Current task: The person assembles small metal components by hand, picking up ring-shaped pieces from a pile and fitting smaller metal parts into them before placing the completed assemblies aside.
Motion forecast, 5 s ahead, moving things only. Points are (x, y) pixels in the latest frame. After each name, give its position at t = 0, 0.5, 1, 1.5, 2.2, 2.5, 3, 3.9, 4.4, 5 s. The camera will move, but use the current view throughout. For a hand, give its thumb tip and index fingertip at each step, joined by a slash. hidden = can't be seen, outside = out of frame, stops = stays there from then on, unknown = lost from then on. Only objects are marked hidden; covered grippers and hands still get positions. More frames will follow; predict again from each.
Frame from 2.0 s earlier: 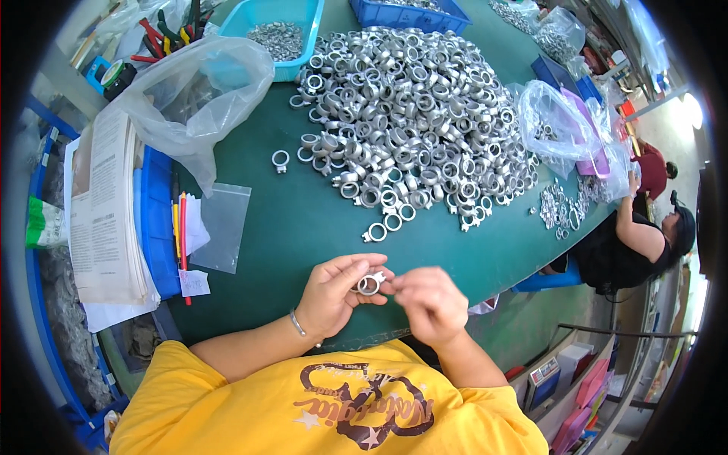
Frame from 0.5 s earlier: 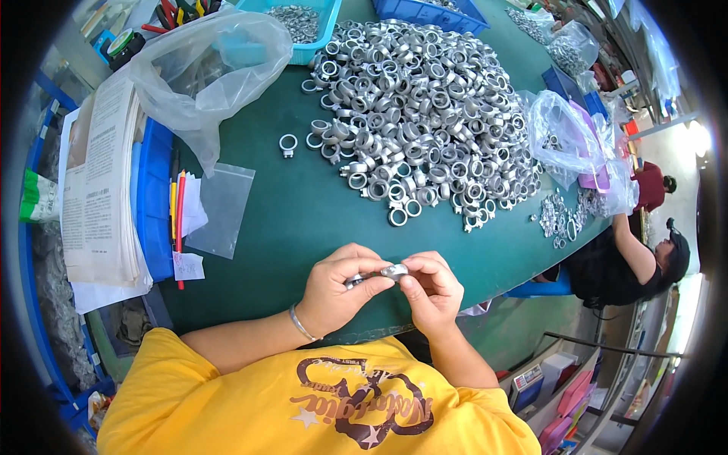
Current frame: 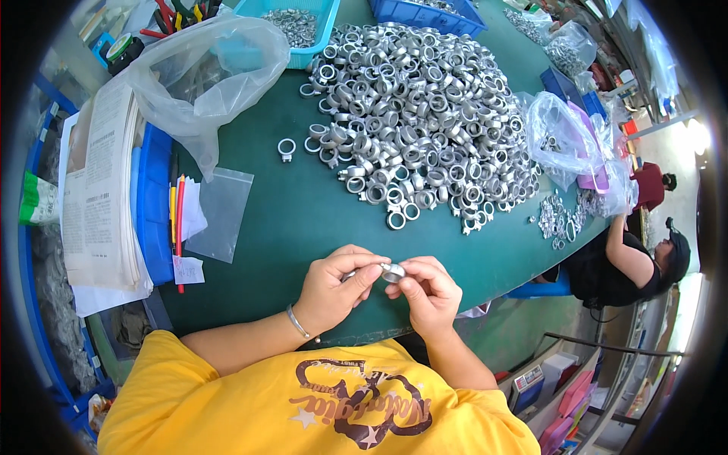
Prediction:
silver metal ring clamp: (396, 221) (396, 221) (396, 221) (396, 221) (396, 221) (396, 221) (396, 221) (384, 264) (389, 273) (404, 269)
left hand: (377, 268)/(386, 264) (379, 275)/(387, 265) (384, 283)/(386, 268) (377, 276)/(384, 253) (375, 273)/(380, 260) (376, 276)/(379, 266) (376, 276)/(379, 267) (381, 276)/(379, 268) (386, 287)/(384, 279) (380, 273)/(382, 273)
right hand: (401, 280)/(401, 266) (391, 282)/(400, 273) (387, 284)/(397, 279) (383, 278)/(389, 256) (387, 281)/(406, 256) (387, 280)/(409, 258) (388, 278)/(404, 264) (388, 275)/(392, 268) (406, 262)/(391, 256) (407, 284)/(424, 248)

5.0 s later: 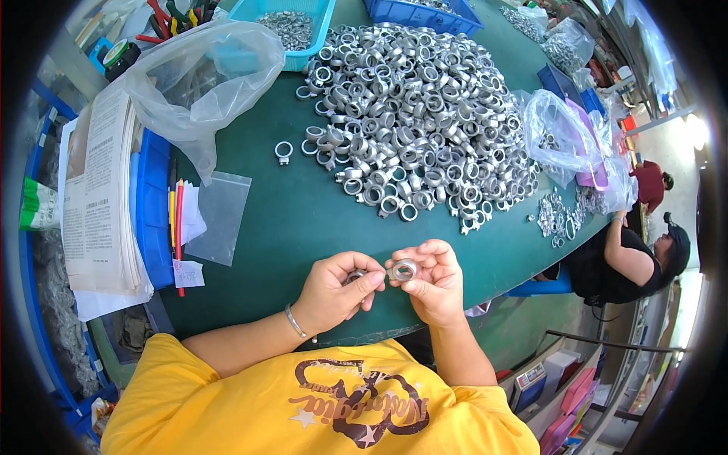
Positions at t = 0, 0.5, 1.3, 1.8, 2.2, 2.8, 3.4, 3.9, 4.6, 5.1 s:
silver metal ring clamp: (354, 276) (356, 276) (346, 279) (348, 284) (352, 292) (347, 304) hidden hidden hidden hidden
silver metal ring clamp: hidden hidden (387, 271) (390, 274) (394, 280) (369, 286) hidden hidden hidden hidden
silver metal ring clamp: hidden hidden (375, 235) (375, 235) (375, 235) (375, 235) (387, 258) (394, 268) (393, 279) (382, 283)
left hand: (379, 275)/(381, 275) (379, 274)/(386, 271) (379, 278)/(381, 266) (383, 286)/(385, 278) (385, 291)/(384, 281) (370, 264)/(384, 265) (379, 275)/(378, 262) (380, 278)/(383, 270) (386, 290)/(385, 284) (376, 267)/(384, 273)
right hand: (406, 285)/(422, 249) (407, 264)/(416, 255) (384, 283)/(402, 266) (388, 284)/(394, 279) (400, 275)/(394, 261) (396, 272)/(401, 261) (389, 265)/(394, 258) (392, 278)/(396, 271) (405, 270)/(398, 256) (402, 283)/(399, 280)

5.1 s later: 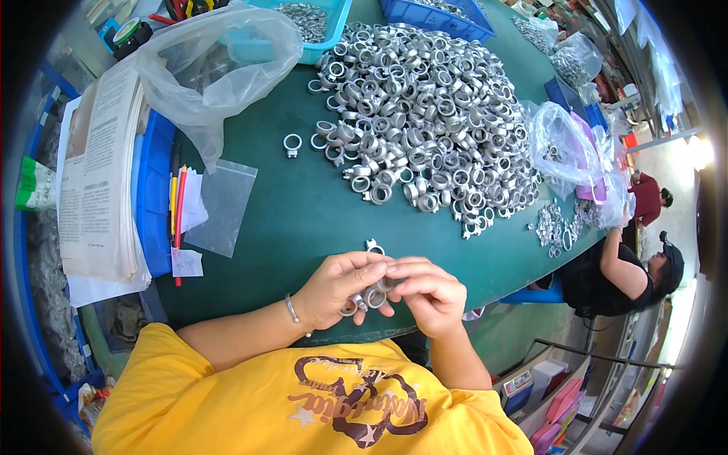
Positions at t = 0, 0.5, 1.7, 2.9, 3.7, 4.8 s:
silver metal ring clamp: (374, 249) (379, 254) (407, 267) (394, 270) (396, 277) hidden
left hand: (381, 266)/(387, 273) (363, 253)/(359, 246) (382, 284)/(382, 273) (388, 284)/(387, 277) (386, 290)/(388, 281) (435, 314)/(439, 284)
right hand: (404, 284)/(403, 280) (388, 253)/(387, 244) (409, 282)/(417, 256) (398, 267)/(403, 263) (413, 263)/(393, 260) (422, 254)/(408, 243)

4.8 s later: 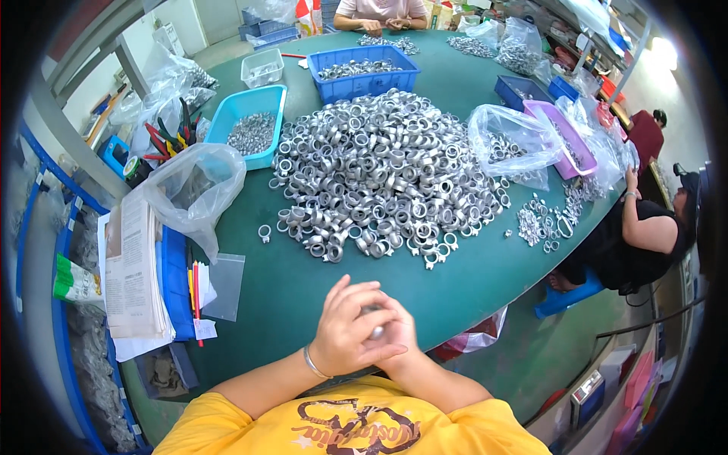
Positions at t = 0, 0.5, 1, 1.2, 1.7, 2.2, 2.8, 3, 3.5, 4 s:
handful of silver ring clamps: hidden hidden (302, 213) (325, 234) (385, 281) (369, 288) stops
silver metal ring clamp: hidden hidden hidden hidden hidden (431, 279) (406, 343) (396, 346) stops
left hand: (400, 342)/(390, 314) (328, 292)/(328, 284) (305, 212)/(293, 198) (339, 238)/(322, 220) (379, 298)/(368, 268) (378, 341)/(382, 327) (391, 350)/(396, 345) (391, 357)/(393, 348) (390, 360)/(388, 354) (383, 345)/(391, 340)
right hand: (388, 294)/(373, 287) (481, 303)/(483, 296) (468, 285)/(466, 282) (502, 295)/(503, 290) (411, 279)/(414, 266) (438, 284)/(435, 273) (406, 355)/(425, 336) (393, 358)/(403, 347) (409, 342)/(401, 327) (402, 356)/(406, 337)

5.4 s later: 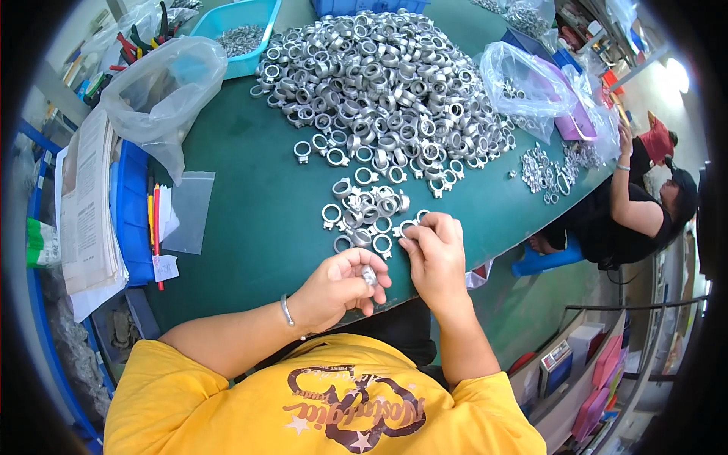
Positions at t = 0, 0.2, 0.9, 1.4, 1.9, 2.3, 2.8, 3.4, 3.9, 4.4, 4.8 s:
silver metal ring clamp: (369, 276) (357, 272) (357, 278) (356, 278) (354, 279) (350, 274) hidden hidden hidden hidden hidden
silver metal ring clamp: (407, 229) (392, 266) (394, 275) (393, 277) (394, 278) (375, 277) hidden hidden hidden hidden hidden
silver metal ring clamp: (416, 241) (416, 241) (416, 241) (416, 241) (416, 241) (416, 241) (404, 263) (392, 276) (392, 277) (365, 276) hidden
silver metal ring clamp: (423, 216) (423, 216) (423, 216) (423, 216) (423, 216) (423, 216) (423, 216) (423, 216) (423, 216) (418, 232) (387, 265)
left hand: (377, 281)/(384, 269) (382, 279)/(384, 268) (387, 281)/(391, 279) (386, 291)/(388, 284) (386, 287)/(385, 275) (379, 273)/(387, 266) (380, 277)/(382, 272) (384, 288)/(384, 278) (387, 282)/(390, 273) (366, 274)/(379, 264) (379, 276)/(382, 271)
right hand: (408, 241)/(411, 231) (390, 277)/(401, 268) (389, 286)/(395, 278) (394, 295)/(397, 278) (394, 290)/(418, 270) (412, 272)/(415, 262) (404, 273)/(409, 270) (398, 278)/(397, 266) (394, 292)/(403, 275) (424, 238)/(428, 235) (399, 275)/(396, 270)

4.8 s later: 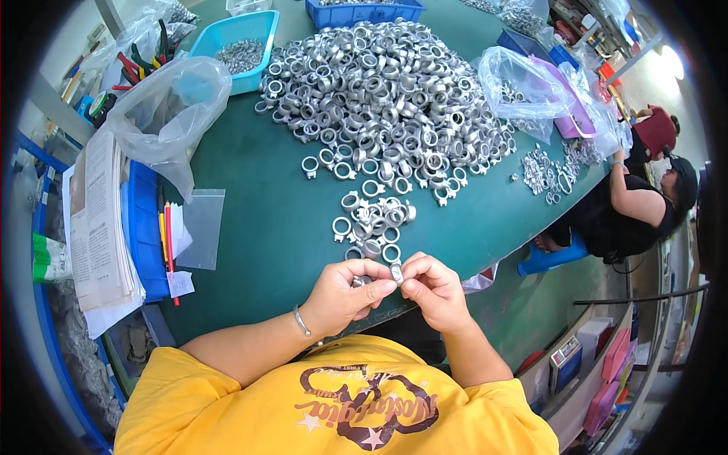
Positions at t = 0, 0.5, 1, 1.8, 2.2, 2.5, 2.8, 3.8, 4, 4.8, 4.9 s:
silver metal ring clamp: (396, 274) (398, 278) (393, 281) (365, 283) hidden hidden hidden hidden hidden hidden hidden
silver metal ring clamp: (390, 254) (390, 254) (390, 254) (409, 272) (406, 277) (396, 279) (396, 281) hidden hidden hidden hidden
silver metal ring clamp: (390, 234) (390, 234) (390, 234) (390, 234) (390, 234) (390, 234) (390, 234) (400, 249) (401, 265) (396, 271) (395, 271)
left hand: (389, 284)/(391, 279) (388, 290)/(385, 282) (391, 289)/(394, 274) (368, 281)/(388, 272) (379, 280)/(386, 281) (391, 292)/(388, 280) (386, 291)/(386, 284) (393, 289)/(396, 288) (393, 285)/(393, 278) (387, 280)/(384, 272) (389, 277)/(384, 272)
right hand: (407, 283)/(405, 278) (404, 288)/(417, 264) (422, 266)/(425, 258) (412, 267)/(416, 257) (409, 276)/(429, 268) (405, 282)/(423, 271) (410, 270)/(396, 262) (406, 261)/(407, 256) (406, 280)/(408, 272) (393, 283)/(412, 267) (397, 280)/(411, 265)

